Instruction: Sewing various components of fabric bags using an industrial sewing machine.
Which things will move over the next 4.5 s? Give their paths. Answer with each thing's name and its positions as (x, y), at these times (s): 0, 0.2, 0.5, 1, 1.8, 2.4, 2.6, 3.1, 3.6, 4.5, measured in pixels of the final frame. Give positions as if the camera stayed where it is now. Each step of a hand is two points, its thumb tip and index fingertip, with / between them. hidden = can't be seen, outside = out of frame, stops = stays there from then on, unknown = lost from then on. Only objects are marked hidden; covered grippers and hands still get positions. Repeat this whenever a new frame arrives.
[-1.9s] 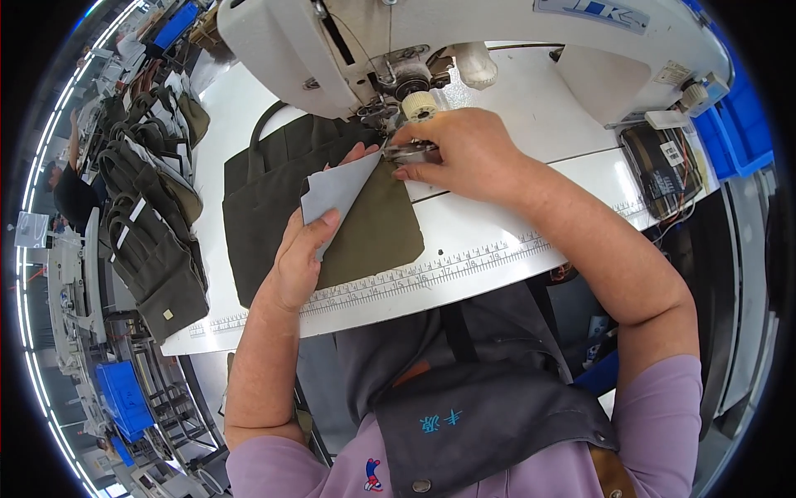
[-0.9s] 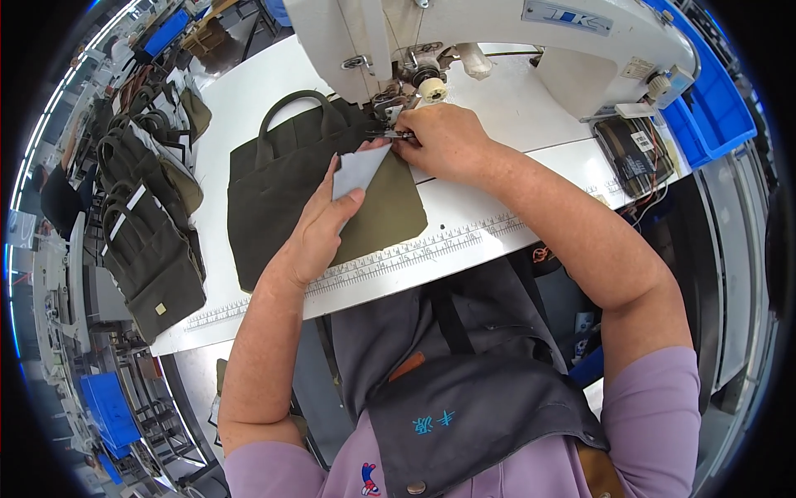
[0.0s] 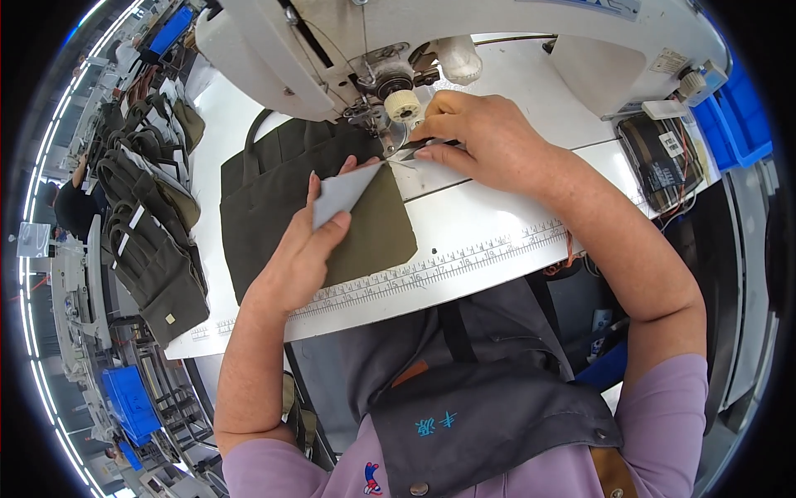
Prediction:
dark olive tote bag with gold label: (308, 205) (312, 204) (310, 205) (309, 205) (312, 205) (307, 204) (306, 200) (298, 185) stops
metal thread snips: (414, 147) (402, 155) (397, 153) (399, 152) (434, 155) (424, 188) (424, 182) (458, 208) (463, 219) (438, 229)
left hand: (355, 221)/(371, 172) (333, 205)/(356, 164) (337, 207)/(360, 165) (355, 221)/(376, 173) (388, 248)/(388, 179) (390, 246)/(393, 178) (387, 237)/(391, 171) (381, 210)/(384, 149) (388, 228)/(391, 219) (381, 224)/(384, 213)
right hand: (426, 153)/(423, 137) (405, 162)/(405, 149) (405, 157)/(414, 149) (413, 154)/(415, 147) (426, 155)/(414, 126) (432, 180)/(405, 159) (433, 175)/(403, 149) (444, 201)/(420, 189) (453, 219)/(428, 211) (421, 205)/(407, 199)

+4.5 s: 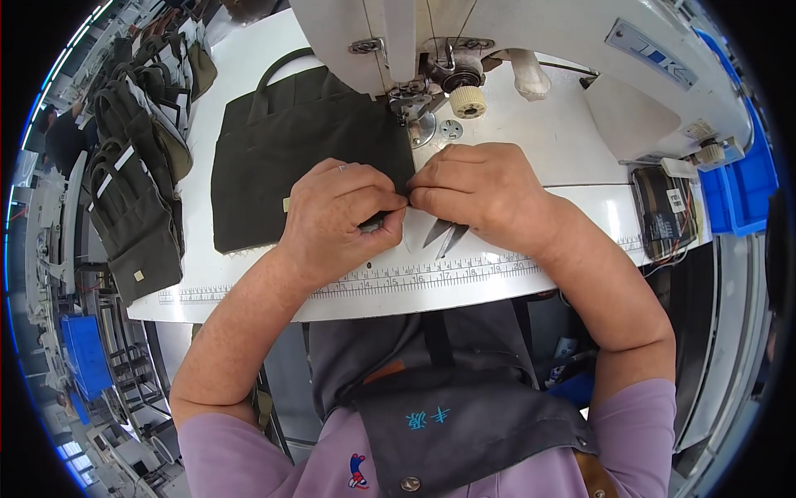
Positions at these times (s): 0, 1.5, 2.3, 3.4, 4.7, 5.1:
dark olive tote bag with gold label: (308, 159) (297, 121) (290, 153) (309, 228) (322, 235) (324, 234)
metal thread snips: (448, 233) (450, 174) (447, 171) (447, 166) (439, 323) (439, 324)
left hand: (387, 216)/(394, 205) (350, 135)/(394, 125) (371, 162)/(394, 133) (403, 168)/(401, 129) (358, 323)/(359, 311) (370, 335)/(360, 317)
right hand: (434, 205)/(423, 197) (441, 172)/(420, 138) (445, 171)/(423, 134) (445, 171)/(422, 132) (397, 328)/(402, 339) (394, 330)/(415, 349)

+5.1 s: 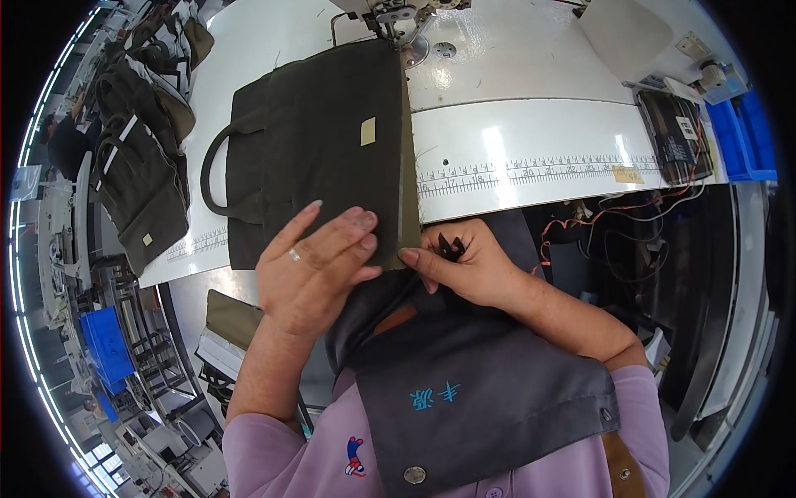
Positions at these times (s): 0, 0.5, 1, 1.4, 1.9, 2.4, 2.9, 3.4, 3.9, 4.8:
dark olive tote bag with gold label: (323, 156) (324, 161) (322, 156) (318, 154) (319, 154) (322, 150) (323, 134) (315, 103) (315, 88) (305, 59)
metal thread snips: (450, 248) (451, 261) (437, 301) (431, 311) (420, 302) (441, 304) (452, 272) (437, 182) (436, 159) (434, 102)
left hand: (375, 257)/(363, 236) (397, 270)/(394, 249) (381, 267)/(391, 251) (282, 219)/(291, 180) (281, 259)/(325, 210) (404, 185)/(414, 140) (408, 162)/(417, 117) (396, 100)/(400, 70) (394, 116)/(397, 81) (367, 102)/(391, 84)
right hand: (402, 256)/(427, 278) (409, 273)/(417, 290) (433, 252)/(415, 238) (416, 258)/(404, 249) (417, 259)/(406, 248) (434, 261)/(419, 247) (442, 236)/(431, 222) (438, 166)/(441, 155) (432, 142)/(431, 133) (424, 102)/(412, 85)

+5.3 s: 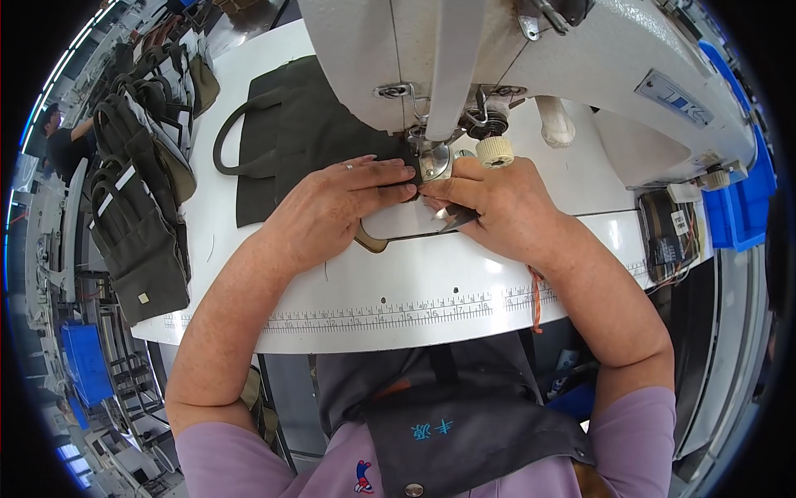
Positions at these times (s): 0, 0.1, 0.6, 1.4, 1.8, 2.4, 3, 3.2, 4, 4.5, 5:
dark olive tote bag with gold label: (321, 142) (320, 138) (318, 128) (292, 161) (291, 161) (292, 201) (315, 246) (316, 237) (321, 238) stops
metal thread snips: (455, 217) (458, 209) (457, 201) (454, 197) (452, 198) (454, 194) (450, 197) (454, 196) (449, 220) (428, 222) (430, 226)
left hand: (357, 198)/(411, 188) (356, 190)/(410, 177) (356, 173)/(410, 154) (360, 197)/(407, 158) (356, 185)/(405, 152) (392, 205)/(406, 160) (403, 205)/(405, 165) (405, 195)/(402, 156) (400, 236)/(378, 236) (394, 241)/(384, 237) (396, 258)/(413, 226)
right hand: (451, 213)/(429, 191) (455, 210)/(429, 181) (456, 205)/(430, 170) (455, 205)/(431, 165) (459, 204)/(424, 159) (454, 199)/(430, 160) (458, 203)/(423, 159) (457, 200)/(430, 163) (457, 213)/(450, 196) (442, 227)/(437, 211) (446, 232)/(443, 216)

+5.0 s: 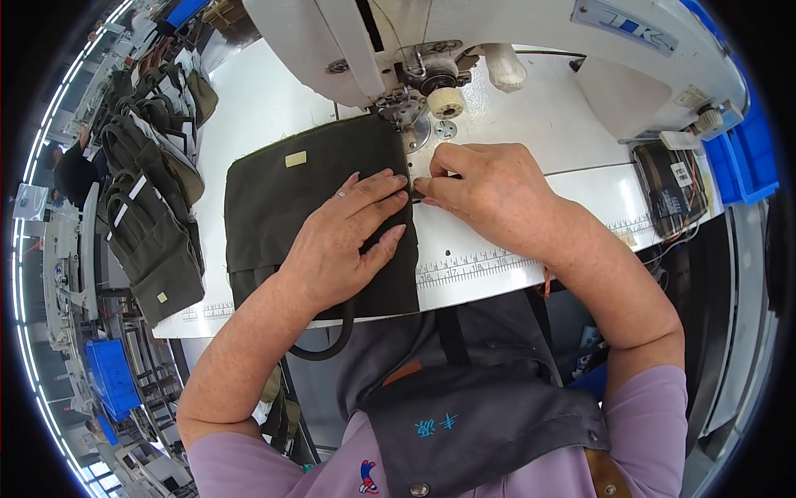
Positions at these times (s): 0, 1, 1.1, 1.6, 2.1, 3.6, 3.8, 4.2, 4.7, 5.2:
dark olive tote bag with gold label: (321, 217) (320, 177) (319, 178) (321, 179) (312, 156) (299, 153) (305, 199) (296, 233) (156, 420) (208, 411)
metal thread snips: (420, 197) (417, 139) (421, 142) (438, 189) (436, 184) (449, 134) (451, 131) (449, 124) (491, 113) (498, 105)
left hand: (391, 231)/(404, 198) (392, 178)/(396, 140) (397, 187)/(397, 148) (388, 185)/(398, 166) (376, 148)/(387, 131) (342, 157)/(371, 137) (343, 243)/(378, 217) (329, 346)/(303, 333) (118, 448)/(128, 422) (180, 417)/(194, 414)
right hand: (437, 201)/(432, 186) (442, 149)/(440, 141) (438, 150)/(441, 139) (442, 187)/(419, 160) (441, 183)/(412, 151) (454, 145)/(449, 128) (453, 139)/(450, 125) (449, 135)/(446, 119) (469, 114)/(466, 105) (475, 106)/(472, 99)

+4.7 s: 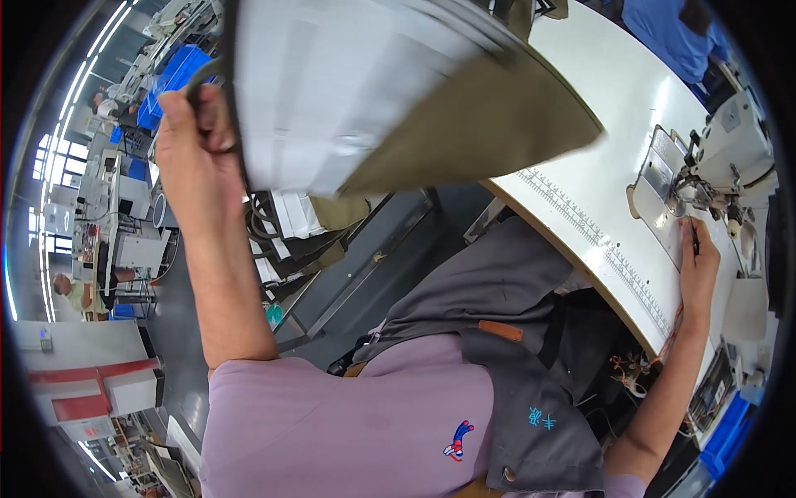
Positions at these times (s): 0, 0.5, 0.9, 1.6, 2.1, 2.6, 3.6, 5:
dark olive tote bag with gold label: (392, 100) (288, 179) (300, 153) (362, 160) (362, 160) (362, 160) hidden hidden
metal thread snips: (694, 239) (697, 239) (699, 242) (691, 243) (683, 243) (681, 240) (672, 233) (647, 222)
dark olive tote bag with gold label: (398, 30) (398, 30) (398, 30) (398, 30) (410, 39) (392, 43) (568, 178) (570, 176)
left hand: (158, 100)/(209, 92) (217, 163)/(232, 173) (262, 150)/(252, 159) (309, 83)/(299, 87) (461, 11)/outside (407, 23)/outside (638, 165)/(624, 118) (623, 206)/(622, 197)
right hand: (687, 225)/(686, 219) (690, 225)/(688, 218) (691, 227)/(689, 222) (684, 232)/(684, 225) (677, 242)/(681, 225) (676, 244)/(678, 224) (667, 235)/(671, 215) (651, 235)/(656, 236)

